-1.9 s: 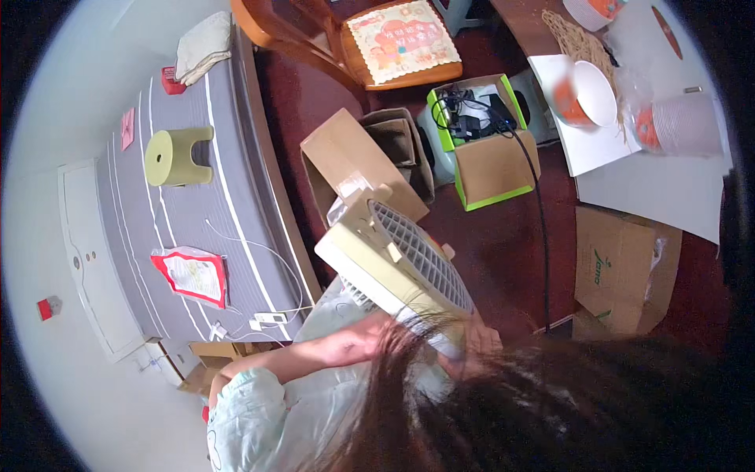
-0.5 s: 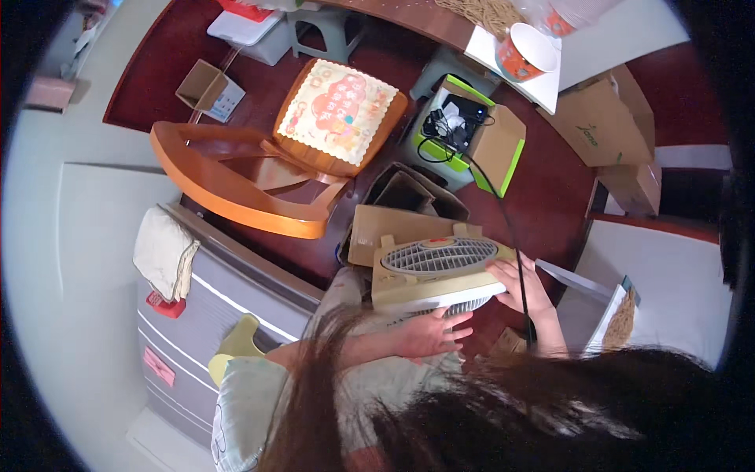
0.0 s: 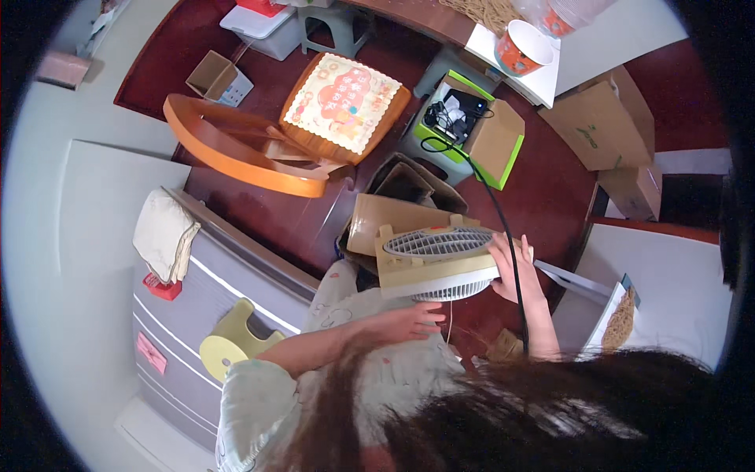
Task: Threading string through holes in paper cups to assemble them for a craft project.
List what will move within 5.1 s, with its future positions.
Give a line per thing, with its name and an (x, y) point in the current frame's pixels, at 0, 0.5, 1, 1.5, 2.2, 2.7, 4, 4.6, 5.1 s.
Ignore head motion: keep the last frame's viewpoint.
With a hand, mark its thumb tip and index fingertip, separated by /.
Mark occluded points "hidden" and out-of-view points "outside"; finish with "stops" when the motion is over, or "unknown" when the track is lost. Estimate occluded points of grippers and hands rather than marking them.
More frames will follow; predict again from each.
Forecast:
left hand: (425, 311)/(440, 307) (342, 333)/(372, 323) (261, 274)/(285, 264) (228, 233)/(244, 226) (181, 171)/(185, 170) (175, 94)/(176, 96) (260, 8)/(261, 13) outside outside
right hand: (496, 280)/(491, 246) (441, 328)/(491, 297) (414, 319)/(457, 327) (368, 273)/(419, 284) (236, 129)/(276, 134) (224, 89)/(253, 88) outside outside (450, 18)/(457, 15)

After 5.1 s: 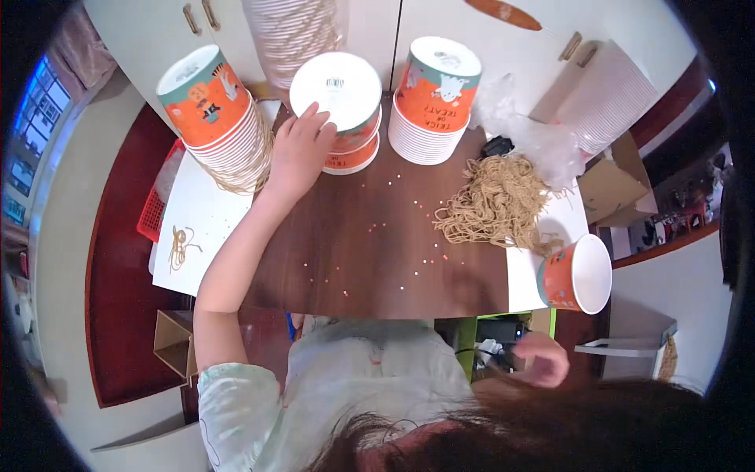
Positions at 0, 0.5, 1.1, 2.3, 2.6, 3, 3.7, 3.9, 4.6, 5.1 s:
orange Halloween paper cup: (337, 100) (350, 123) (389, 191) (377, 236) (377, 236) (392, 238) (402, 237) (396, 237) (406, 240) (408, 240)
piece of jute string: hidden hidden hidden hidden hidden (506, 185) (616, 125) (552, 150) (366, 226) (367, 225)
left hand: (328, 140)/(327, 128) (272, 136)/(269, 127) (336, 187)/(359, 178) (297, 222)/(311, 213) (302, 229)/(317, 217) (339, 246)/(338, 218) (353, 252)/(345, 219) (340, 243)/(339, 219) (350, 236)/(355, 218) (351, 236)/(356, 220)
right hand: (527, 388)/(527, 352) (629, 443)/(715, 305) (492, 464)/(464, 461) (493, 195)/(493, 192) (481, 199)/(490, 198) (502, 178)/(504, 178) unknown

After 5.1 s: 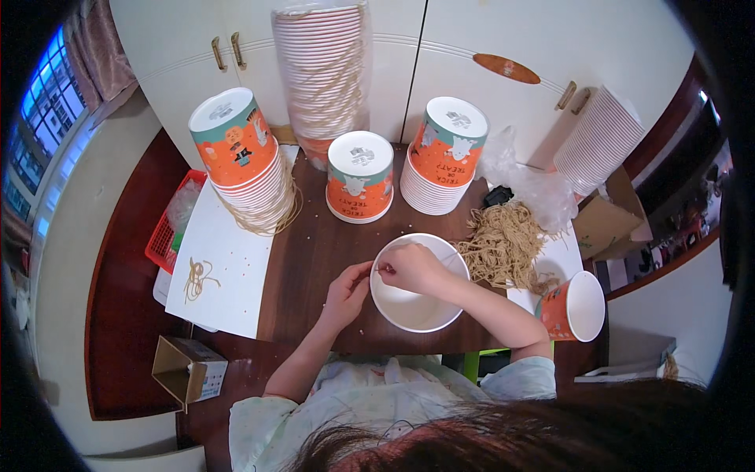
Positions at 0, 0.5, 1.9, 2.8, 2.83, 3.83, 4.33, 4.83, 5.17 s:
piece of jute string: (383, 270) (381, 269) (391, 255) (373, 258) stops
left hand: (368, 280)/(373, 265) (367, 276)/(373, 264) (381, 267)/(384, 263) (367, 259)/(366, 257) (367, 259)/(366, 257) (364, 274)/(363, 261) (366, 262)/(368, 254) (373, 263)/(370, 254) (373, 266)/(373, 261)
right hand: (386, 273)/(384, 268) (385, 274)/(383, 269) (403, 265)/(392, 258) (389, 274)/(387, 267) (385, 279)/(384, 272) (379, 265)/(381, 259) stops

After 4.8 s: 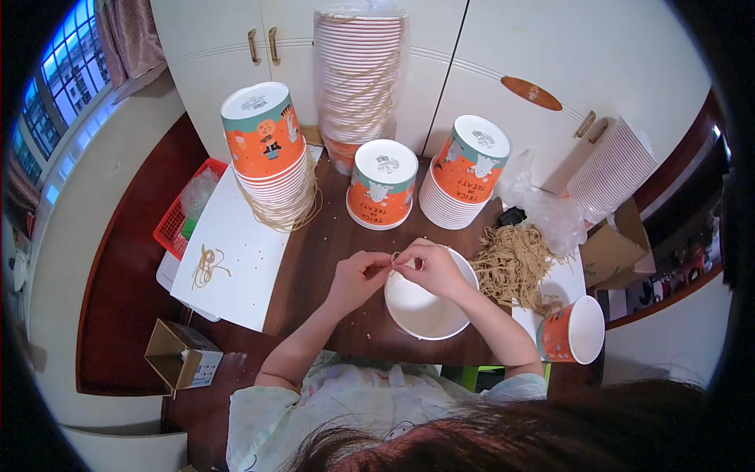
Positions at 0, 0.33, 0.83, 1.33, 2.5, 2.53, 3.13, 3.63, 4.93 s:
piece of jute string: (394, 260) (394, 265) (400, 272) (388, 275) (392, 274) (392, 274) (391, 277) (375, 326) (359, 334)
left hand: (389, 269)/(388, 260) (389, 272)/(389, 266) (386, 267)/(390, 267) (388, 276)/(389, 269) (386, 275)/(385, 274) (386, 275)/(385, 273) (381, 274)/(382, 271) (356, 294)/(357, 287) (356, 329)/(360, 332)
right hand: (399, 269)/(400, 264) (399, 272)/(400, 265) (399, 282)/(400, 265) (400, 270)/(398, 265) (399, 271)/(396, 269) (398, 271)/(397, 269) (403, 279)/(401, 274) (386, 365)/(374, 354) (351, 378)/(348, 374)

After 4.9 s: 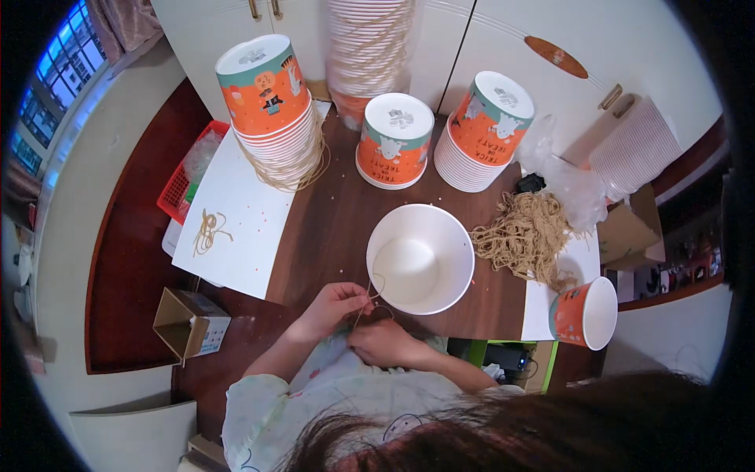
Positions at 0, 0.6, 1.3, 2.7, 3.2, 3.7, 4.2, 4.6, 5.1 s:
orange Halloween paper cup: (420, 260) (420, 260) (420, 260) (450, 238) (471, 268) (465, 267) (472, 272) (466, 269) (462, 268)
piece of jute string: (367, 302) (360, 304) (363, 303) (505, 303) (515, 294) (505, 278) (428, 259) (424, 249) (427, 250)
left hand: (363, 297)/(367, 300) (365, 274)/(370, 276) (374, 277)/(378, 278) (409, 225)/(409, 205) (441, 303)/(450, 282) (451, 292)/(447, 286) (420, 261)/(421, 254) (424, 255)/(430, 242) (408, 247)/(413, 233)
right hand: (357, 348)/(355, 344) (350, 364)/(348, 360) (345, 359)/(341, 353) (569, 337)/(570, 320) (574, 279)/(571, 234) (573, 258)/(567, 214) (443, 258)/(453, 220) (428, 252)/(426, 244) (434, 255)/(435, 251)

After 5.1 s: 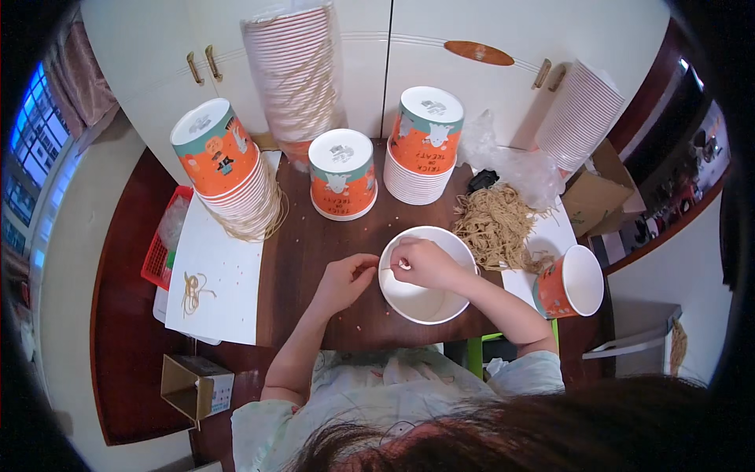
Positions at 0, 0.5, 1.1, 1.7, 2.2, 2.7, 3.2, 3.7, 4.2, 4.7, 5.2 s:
orange Halloween paper cup: (427, 276) (425, 276) (427, 276) (426, 275) (427, 274) (421, 265) (417, 259) (423, 256) (419, 233) stops
piece of jute string: (390, 268) (388, 265) (387, 264) (386, 265) (383, 266) (357, 266) (380, 249) (406, 248) (412, 225) (407, 225) (416, 226)
left hand: (372, 269)/(374, 255) (375, 273)/(378, 261) (374, 273)/(379, 261) (375, 274)/(379, 262) (376, 269)/(377, 261) (321, 264)/(321, 267) (378, 257)/(379, 251) (377, 258)/(382, 256) (384, 260)/(387, 257) (383, 263)/(380, 256) (373, 260)/(368, 252)
right hand: (397, 270)/(398, 267) (394, 267)/(395, 264) (392, 264)/(392, 262) (391, 266)/(394, 265) (389, 268)/(390, 266) (391, 268)/(384, 261) (390, 251)/(387, 246) (396, 293)/(402, 278) (404, 265)/(403, 257) (396, 271)/(401, 259) (395, 263)/(404, 248)

